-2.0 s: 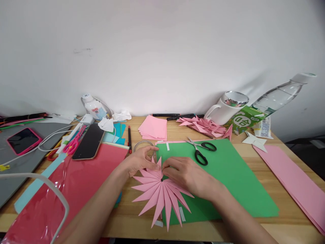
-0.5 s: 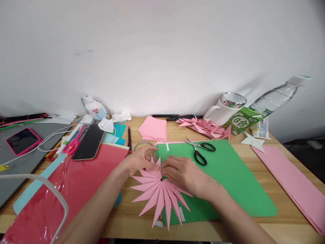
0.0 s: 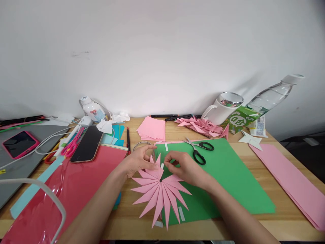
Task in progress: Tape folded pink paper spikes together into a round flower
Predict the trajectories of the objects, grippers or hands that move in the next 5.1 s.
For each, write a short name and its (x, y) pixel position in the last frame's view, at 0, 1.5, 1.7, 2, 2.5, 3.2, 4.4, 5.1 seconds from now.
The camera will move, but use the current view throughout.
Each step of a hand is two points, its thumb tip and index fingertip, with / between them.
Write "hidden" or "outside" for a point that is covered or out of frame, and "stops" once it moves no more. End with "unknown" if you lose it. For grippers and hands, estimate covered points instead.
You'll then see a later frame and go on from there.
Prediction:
pink paper flower: (161, 188) (163, 175) (161, 178) (160, 178) (161, 173) (163, 178) stops
folded pink paper spike: hidden hidden (193, 135) (186, 134) (180, 140) (173, 147) (166, 162) (166, 160)
white tape backing strip: (162, 166) (177, 157) (177, 157) (177, 157) (177, 157) hidden hidden hidden
left hand: (160, 168)/(157, 148) (160, 164)/(156, 153) (161, 163)/(153, 159) (161, 160)/(149, 161) (161, 163)/(151, 158) (162, 166)/(153, 163) (163, 168)/(152, 163) (164, 168)/(153, 163)
right hand: (167, 163)/(167, 168) (193, 137)/(192, 134) (189, 136)/(190, 136) (187, 135)/(188, 132) (183, 139)/(186, 140) (173, 147)/(174, 139) (167, 159)/(166, 152) (164, 173)/(167, 153)

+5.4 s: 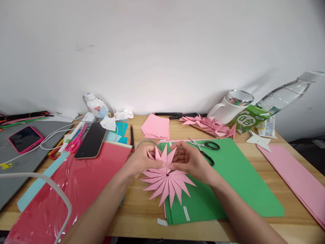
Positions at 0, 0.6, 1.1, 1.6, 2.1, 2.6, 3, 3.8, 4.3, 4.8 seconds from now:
left hand: (170, 166)/(157, 161) (169, 167)/(156, 161) (169, 167)/(157, 162) (168, 166)/(156, 161) (171, 166)/(156, 161) (168, 168)/(158, 163) (167, 169)/(158, 166) (168, 160)/(155, 165) stops
right hand: (169, 170)/(172, 152) (169, 167)/(172, 153) (169, 164)/(173, 152) (168, 166)/(171, 151) (167, 167)/(171, 152) (167, 168)/(170, 154) (164, 170)/(169, 158) (163, 172)/(167, 170) (168, 161)/(173, 165) (170, 163)/(169, 155)

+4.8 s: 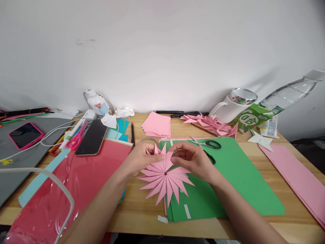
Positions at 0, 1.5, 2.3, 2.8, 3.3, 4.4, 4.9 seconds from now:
folded pink paper spike: (169, 159) (169, 151) (170, 155) stops
left hand: (170, 158)/(153, 160) (171, 161)/(158, 160) (169, 163)/(155, 162) (171, 163)/(159, 162) (172, 164)/(160, 160) (173, 161)/(159, 160) (172, 163)/(157, 160)
right hand: (172, 160)/(170, 153) (168, 159)/(176, 167) (169, 161)/(176, 167) (170, 156)/(174, 165) (173, 162)/(172, 162) (170, 166)/(174, 159) (170, 170)/(175, 161)

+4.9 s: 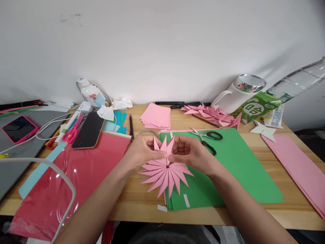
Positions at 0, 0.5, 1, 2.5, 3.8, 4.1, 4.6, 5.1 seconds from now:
left hand: (171, 155)/(155, 152) (170, 152)/(159, 150) (170, 153)/(155, 151) (175, 152)/(159, 152) (170, 149)/(154, 148) (170, 152)/(154, 150) (173, 152)/(156, 150) (173, 154)/(159, 154)
right hand: (168, 162)/(174, 153) (166, 158)/(170, 153) (165, 156)/(173, 158) (175, 142)/(181, 149) (171, 155)/(170, 156) (174, 150)/(174, 154) (171, 157)/(174, 148) (171, 150)/(177, 149)

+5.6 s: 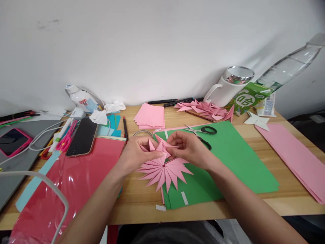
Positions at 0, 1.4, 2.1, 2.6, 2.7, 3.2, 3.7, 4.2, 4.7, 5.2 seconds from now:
left hand: (166, 154)/(153, 155) (169, 160)/(158, 158) (167, 161)/(159, 157) (168, 162)/(158, 158) (168, 162)/(157, 159) (169, 164)/(158, 161) (167, 161)/(157, 160) (168, 158)/(155, 157) (166, 156)/(157, 154) (164, 151)/(152, 153)
right hand: (164, 149)/(170, 146) (163, 151)/(165, 146) (164, 151)/(165, 146) (163, 152)/(165, 145) (163, 152)/(165, 146) (164, 146)/(165, 142) (166, 147)/(162, 134) (168, 139)/(163, 132) (168, 141)/(164, 146) (167, 143)/(170, 145)

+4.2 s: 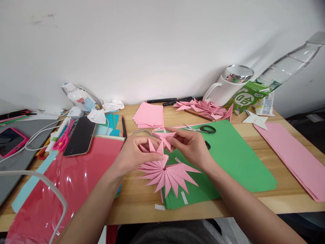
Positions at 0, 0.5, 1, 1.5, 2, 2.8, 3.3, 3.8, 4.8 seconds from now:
pink paper flower: (166, 172) (164, 171) (163, 168) (160, 166) (161, 175) (159, 184) (161, 175) (162, 167) (165, 179)
folded pink paper spike: (165, 138) (165, 144) (168, 140) (179, 144) (179, 149) (181, 154) (182, 138) (178, 134) (168, 148)
left hand: (167, 157)/(154, 157) (165, 155)/(155, 153) (163, 151)/(150, 153) (160, 149)/(150, 149) (162, 153)/(152, 152) (162, 156)/(152, 156) (161, 151)/(150, 150) (163, 150)/(149, 153) (162, 168)/(160, 154)
right hand: (167, 138)/(162, 132) (167, 141)/(163, 146) (166, 142)/(169, 144) (165, 157)/(166, 150) (163, 161)/(165, 162) (162, 162)/(164, 167) (166, 142)/(174, 147) (175, 128)/(169, 135) (165, 153)/(167, 155)

